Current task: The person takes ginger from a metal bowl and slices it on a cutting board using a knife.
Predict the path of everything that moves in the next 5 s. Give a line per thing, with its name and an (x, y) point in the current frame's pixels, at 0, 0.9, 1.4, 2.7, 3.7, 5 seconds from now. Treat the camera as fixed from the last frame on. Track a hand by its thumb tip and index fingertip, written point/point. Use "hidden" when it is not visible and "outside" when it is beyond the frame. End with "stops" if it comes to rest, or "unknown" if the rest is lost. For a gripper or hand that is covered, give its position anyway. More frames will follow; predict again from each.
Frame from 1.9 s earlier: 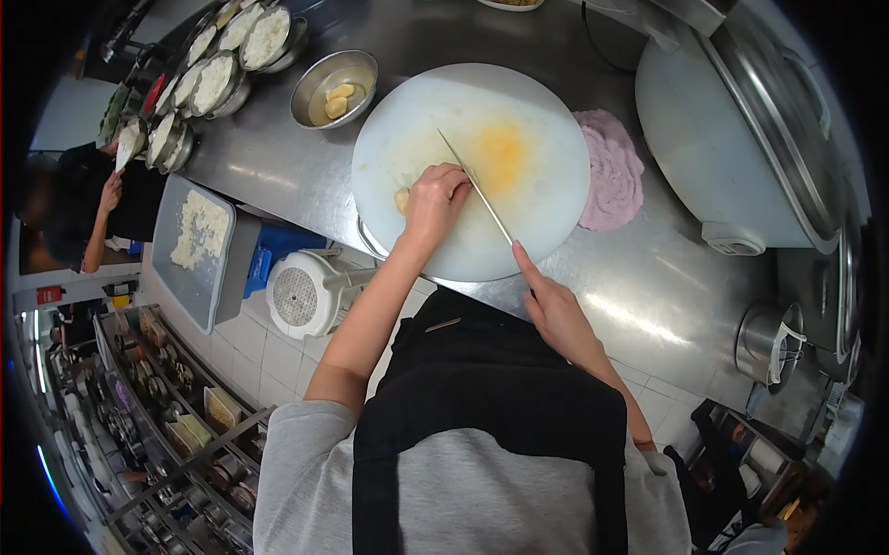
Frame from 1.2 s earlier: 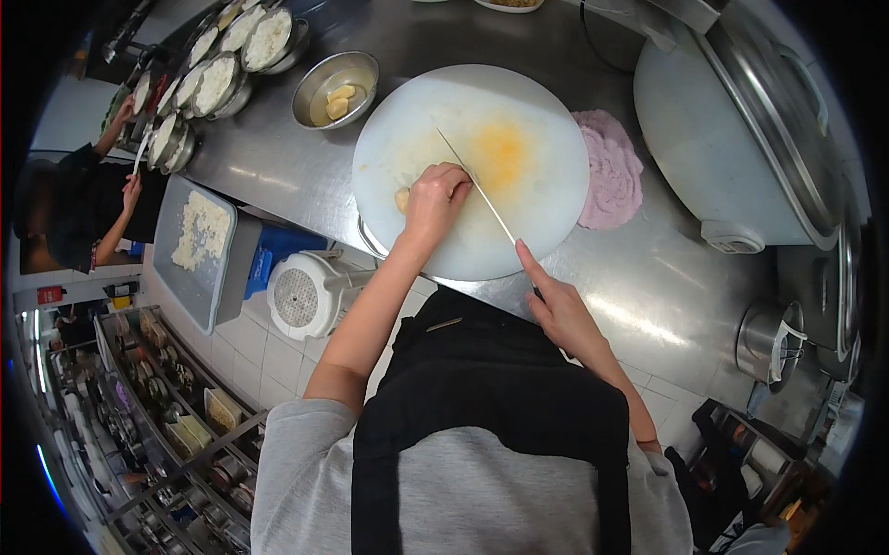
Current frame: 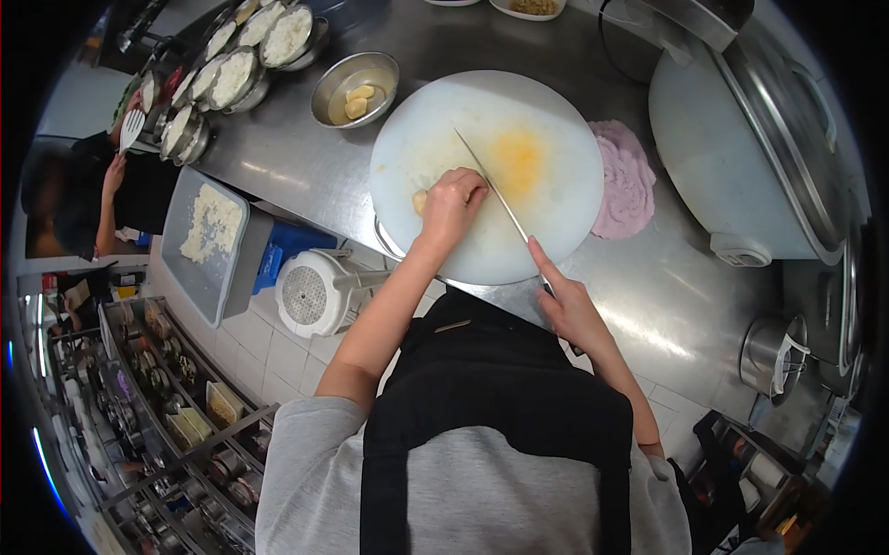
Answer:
right hand: (541, 296)/(534, 240) (543, 299)/(534, 241) (544, 306)/(536, 249) (546, 314)/(537, 255) (545, 312)/(536, 253) (543, 296)/(531, 237)

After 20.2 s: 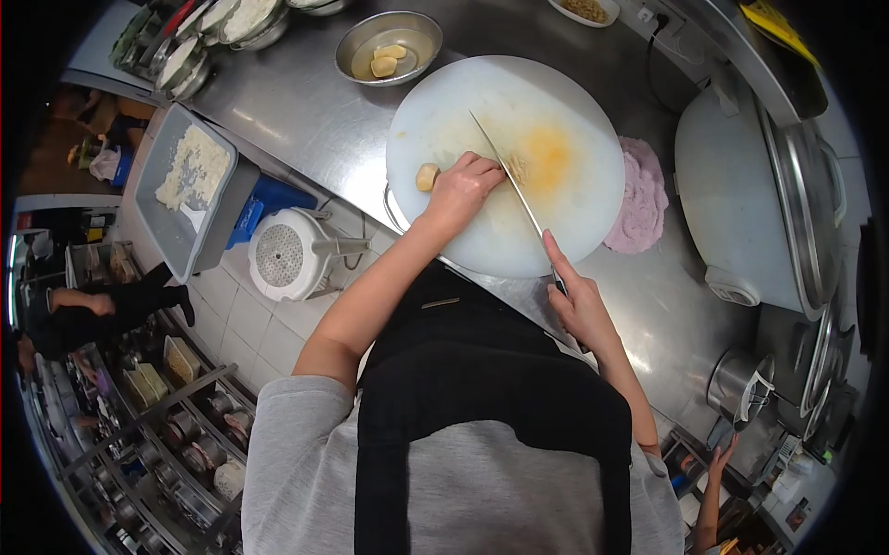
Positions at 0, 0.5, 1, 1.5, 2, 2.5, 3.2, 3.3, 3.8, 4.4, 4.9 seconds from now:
long kitchen knife with black handle: (526, 207) (530, 207) (523, 213) (536, 203) (541, 214) (533, 207) (583, 204) (591, 198) (595, 177) stops
peeled pale ginger piece: (511, 169) (513, 170) (515, 170) (533, 156) (546, 152) (551, 151) (545, 148) (545, 148) (542, 146) (421, 25) (402, 54)
left hand: (490, 186)/(501, 176) (487, 187)/(498, 177) (489, 184)/(492, 178) (494, 169)/(507, 160) (516, 158)/(533, 162) (522, 146)/(538, 152) (452, 136)/(471, 122) (490, 148)/(521, 131) (522, 159)/(531, 154) (420, 37)/(422, 28) (385, 56)/(398, 56)
right hand: (555, 294)/(548, 232) (556, 293)/(553, 231) (551, 295)/(545, 235) (552, 280)/(559, 227) (548, 291)/(564, 240) (538, 279)/(556, 236) (568, 250)/(583, 222) (575, 239)/(590, 213) (579, 215)/(594, 191) stops

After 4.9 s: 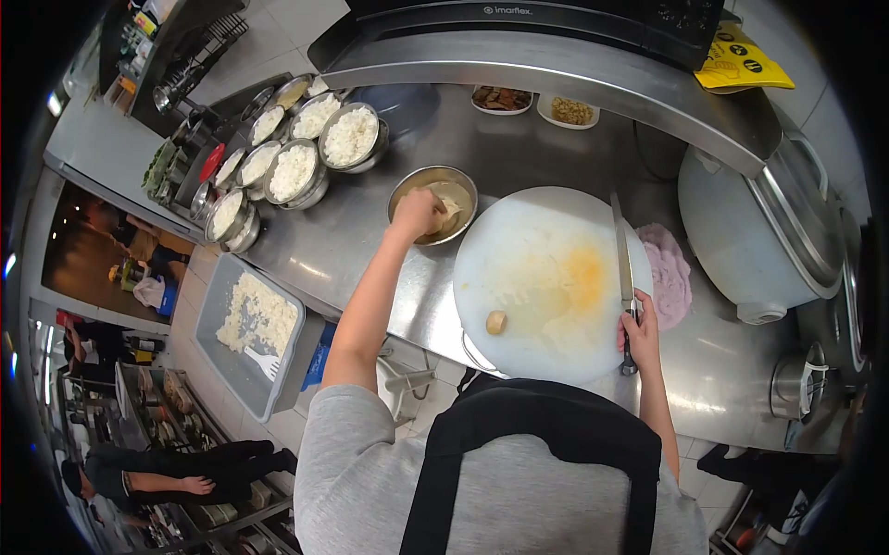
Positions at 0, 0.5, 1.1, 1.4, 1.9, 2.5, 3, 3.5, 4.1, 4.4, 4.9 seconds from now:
long kitchen knife with black handle: (625, 282) (624, 282) (620, 284) (620, 284) (619, 286) (590, 323) (620, 315) (605, 294) (570, 306) (571, 328) (577, 336)
peeled ginger chunk: (496, 322) (496, 322) (498, 318) (522, 313) (522, 313) (540, 316) (542, 316) stops
left hand: (430, 213)/(440, 211) (421, 201)/(424, 186) (502, 337)/(499, 304) (511, 341)/(500, 300) (507, 317)/(503, 295) (541, 326)/(546, 311) (564, 285)/(561, 283) (437, 213)/(440, 211) (543, 330)/(544, 309) stops
right hand: (623, 315)/(629, 290) (622, 314)/(629, 288) (619, 314)/(624, 290) (619, 315)/(623, 290) (618, 317)/(621, 291) (615, 393)/(612, 350) (630, 373)/(629, 331) (619, 355)/(617, 311) (606, 375)/(597, 332) (615, 387)/(599, 350) (620, 403)/(603, 361)

